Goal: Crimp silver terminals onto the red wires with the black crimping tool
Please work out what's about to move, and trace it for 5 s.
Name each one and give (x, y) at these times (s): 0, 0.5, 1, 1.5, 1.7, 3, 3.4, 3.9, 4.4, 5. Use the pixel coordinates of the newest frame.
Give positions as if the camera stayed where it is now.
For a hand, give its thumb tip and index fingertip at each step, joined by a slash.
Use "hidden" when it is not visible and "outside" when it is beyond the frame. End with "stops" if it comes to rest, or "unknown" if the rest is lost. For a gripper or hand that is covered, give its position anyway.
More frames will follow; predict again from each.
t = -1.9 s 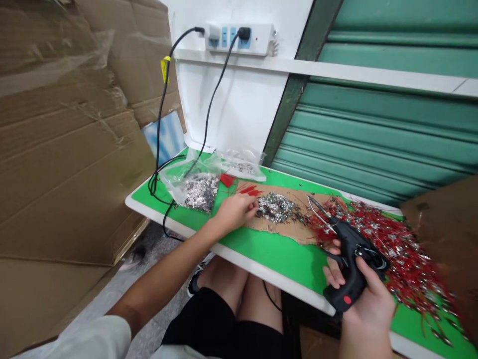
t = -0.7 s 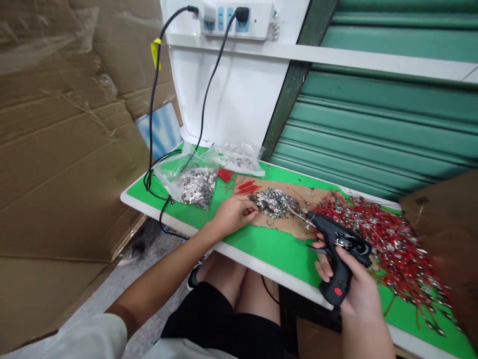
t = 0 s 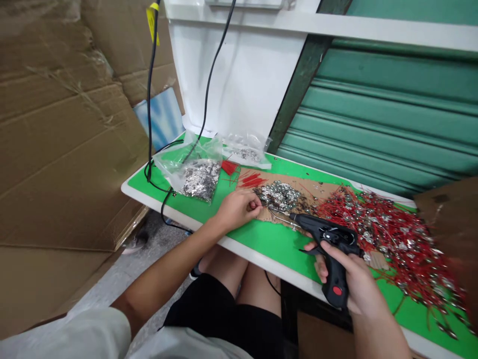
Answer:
black pistol-grip crimping tool: (330, 242) (329, 242) (328, 240) (328, 240) (328, 241) (329, 241) (350, 243) (366, 250) (379, 254) (400, 266)
left hand: (259, 208)/(259, 208) (258, 208)/(259, 208) (259, 207)/(260, 208) (259, 208)/(259, 209) (259, 207)/(259, 208) (258, 207)/(259, 207) (259, 207)/(260, 207) (260, 207)/(261, 207) (261, 207)/(262, 207) (271, 200)/(266, 201)
right hand: (319, 240)/(307, 246) (319, 242)/(307, 247) (317, 241)/(307, 246) (316, 241)/(306, 243) (315, 241)/(306, 248) (316, 238)/(306, 243) (343, 242)/(329, 233) (365, 246)/(343, 235) (380, 254)/(357, 240) (403, 266)/(378, 248)

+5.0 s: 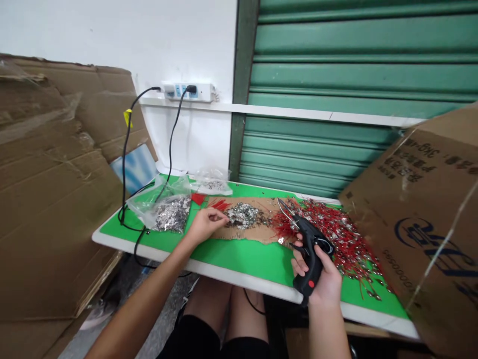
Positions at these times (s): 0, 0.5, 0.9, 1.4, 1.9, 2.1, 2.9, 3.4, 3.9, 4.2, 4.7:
black pistol-grip crimping tool: (313, 245) (325, 247) (321, 246) (318, 245) (313, 240) (310, 239) (305, 238) stops
short red wire: (229, 219) (264, 220) hidden hidden hidden hidden hidden hidden hidden hidden hidden
short red wire: hidden hidden hidden hidden hidden hidden (216, 204) (229, 222) (222, 223) (229, 221) (229, 218)
left hand: (230, 218)/(228, 220) (262, 224)/(265, 222) (238, 229)/(240, 228) (234, 219)/(235, 217) (214, 207)/(213, 208) (214, 206)/(212, 208) (215, 204)/(214, 204) (226, 225)/(229, 227) (219, 228)/(221, 229) (226, 223)/(227, 224) (225, 220)/(225, 221)
right hand: (313, 245)/(301, 237) (327, 250)/(316, 239) (322, 248)/(311, 237) (322, 248)/(310, 236) (314, 244)/(305, 235) (312, 243)/(304, 234) (305, 241)/(298, 232) (306, 242)/(299, 234) stops

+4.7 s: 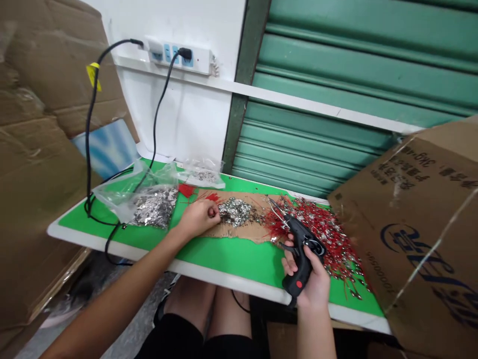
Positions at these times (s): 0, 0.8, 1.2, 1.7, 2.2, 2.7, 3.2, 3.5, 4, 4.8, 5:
black pistol-grip crimping tool: (302, 244) (285, 243) (271, 242) (270, 243) (270, 244) (269, 243) (270, 242) (269, 242) (272, 242) (274, 241) (281, 240)
right hand: (303, 245)/(292, 238) (282, 243)/(274, 237) (265, 244)/(258, 249) (262, 244)/(256, 251) (261, 245)/(256, 253) (260, 244)/(258, 255) (259, 243)/(260, 259) (259, 242)/(256, 254) (260, 243)/(259, 247) (267, 242)/(259, 241) (279, 241)/(271, 235)

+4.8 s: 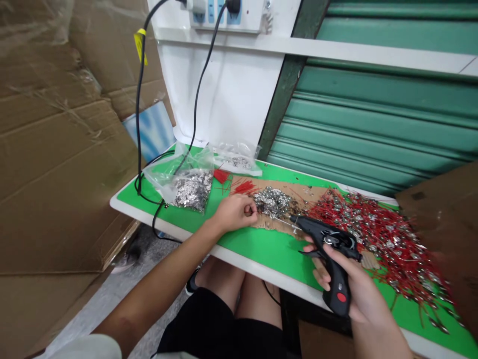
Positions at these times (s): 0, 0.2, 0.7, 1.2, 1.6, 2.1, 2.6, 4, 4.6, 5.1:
black pistol-grip crimping tool: (330, 245) (340, 245) (350, 247) (364, 251) (394, 264) (376, 254) (374, 252) (415, 275) (398, 265) (389, 263)
short red wire: (257, 212) (257, 213) (257, 212) (259, 208) (348, 234) hidden hidden hidden hidden hidden
left hand: (253, 215)/(254, 214) (253, 215)/(254, 215) (254, 215)/(254, 214) (257, 210)/(255, 211) (351, 239)/(341, 228) unknown
right hand: (321, 245)/(306, 240) (339, 246)/(324, 236) (349, 247)/(331, 237) (365, 252)/(347, 240) (400, 269)/(377, 252) (381, 259)/(363, 246) (380, 260)/(369, 246) (469, 303)/(393, 258) (436, 287)/(373, 250) (428, 281)/(371, 248)

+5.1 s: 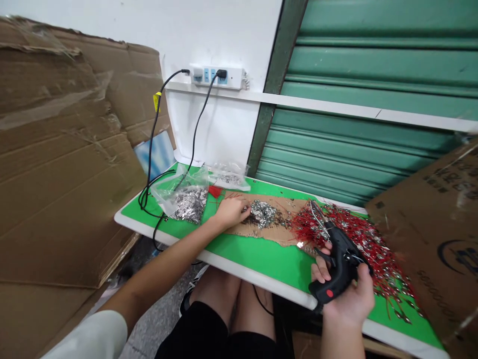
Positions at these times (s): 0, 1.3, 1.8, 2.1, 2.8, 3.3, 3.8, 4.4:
black pistol-grip crimping tool: (343, 255) (340, 254) (337, 252) (334, 250) (331, 248) (329, 250) (323, 248) (294, 242)
short red wire: hidden hidden hidden hidden (239, 198) (244, 222) stops
left hand: (250, 209)/(248, 210) (252, 221)/(254, 221) (236, 203)/(234, 200) (234, 201)/(233, 205) (239, 198)/(238, 199) (241, 225)/(244, 223) stops
right hand: (365, 265)/(332, 246) (361, 263)/(328, 244) (356, 259)/(325, 243) (353, 259)/(324, 242) (346, 256)/(322, 242) (340, 252)/(319, 242) (325, 248)/(310, 240) (287, 242)/(280, 239)

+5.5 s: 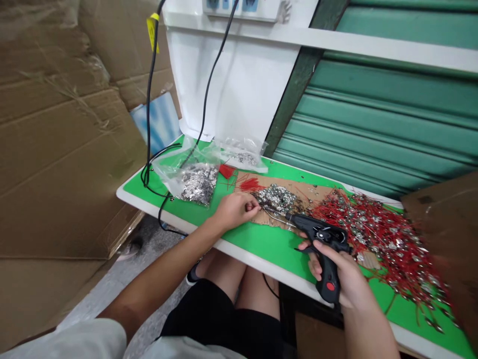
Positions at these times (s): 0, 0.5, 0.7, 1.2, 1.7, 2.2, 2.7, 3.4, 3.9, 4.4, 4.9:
right hand: (312, 241)/(300, 241) (311, 243)/(301, 240) (310, 242)/(300, 242) (309, 242)/(303, 243) (309, 241)/(302, 242) (308, 241)/(307, 252) (309, 242)/(299, 241) stops

